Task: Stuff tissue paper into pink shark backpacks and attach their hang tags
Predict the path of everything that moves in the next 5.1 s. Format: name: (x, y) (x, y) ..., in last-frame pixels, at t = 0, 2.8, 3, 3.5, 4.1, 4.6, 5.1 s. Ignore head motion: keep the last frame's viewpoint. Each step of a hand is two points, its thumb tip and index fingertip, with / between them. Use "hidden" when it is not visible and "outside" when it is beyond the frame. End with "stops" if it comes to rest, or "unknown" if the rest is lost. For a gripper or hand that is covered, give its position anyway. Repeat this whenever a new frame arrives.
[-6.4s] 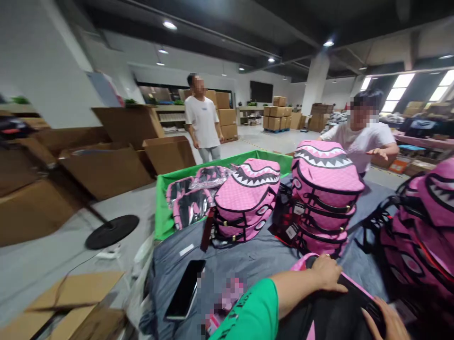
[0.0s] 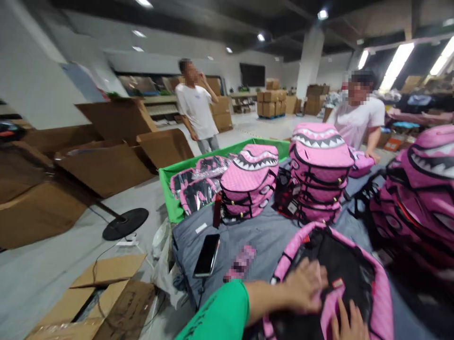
pink shark backpack: (330, 293) hidden (328, 265) (332, 274) (323, 298) (315, 310) hidden

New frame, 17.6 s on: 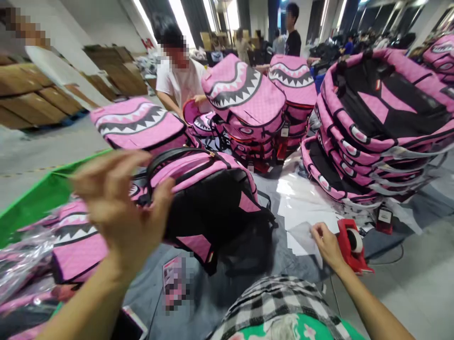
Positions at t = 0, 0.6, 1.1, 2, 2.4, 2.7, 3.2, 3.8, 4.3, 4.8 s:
pink shark backpack: (206, 203) (199, 209) (199, 209) (199, 209) (199, 209) (199, 209) (207, 237) (214, 244) (218, 246) (231, 243)
white tissue paper sheet: (305, 236) (248, 233) (226, 225) (191, 173) (190, 181) (189, 186) (211, 219) (245, 257) (226, 277) (228, 283)
left hand: (181, 186)/(167, 168) (246, 246)/(254, 253) (174, 235)/(189, 240) (135, 169)/(152, 180) (127, 177)/(123, 171) (152, 165)/(150, 169) (173, 213)/(172, 188) (202, 293)/(190, 262) (192, 293)/(176, 284) (193, 311)/(181, 301)
right hand: (312, 230)/(314, 236) (257, 254)/(250, 209) (216, 209)/(232, 197) (150, 145)/(157, 152) (153, 163)/(169, 160) (160, 172)/(170, 167) (185, 199)/(179, 185) (235, 215)/(247, 204) (233, 274)/(236, 244) (256, 250)/(240, 252)

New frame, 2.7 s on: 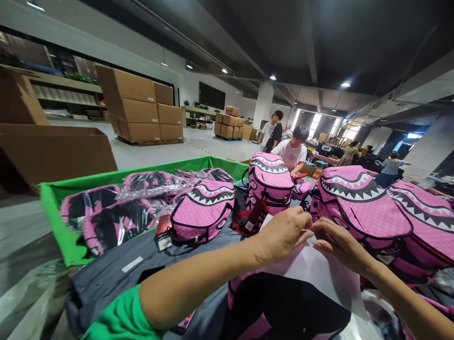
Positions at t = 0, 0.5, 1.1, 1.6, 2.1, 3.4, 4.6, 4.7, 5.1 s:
pink shark backpack: (287, 288) (288, 326) outside outside outside (296, 308) outside outside outside
white tissue paper sheet: (312, 263) (333, 328) outside outside outside (322, 262) outside outside outside
left hand: (312, 235)/(310, 235) (327, 297)/(323, 266) outside outside outside (308, 292)/(313, 262) outside outside outside
right hand: (314, 243)/(309, 236) (341, 295)/(322, 265) outside outside outside (346, 281)/(350, 280) outside outside outside

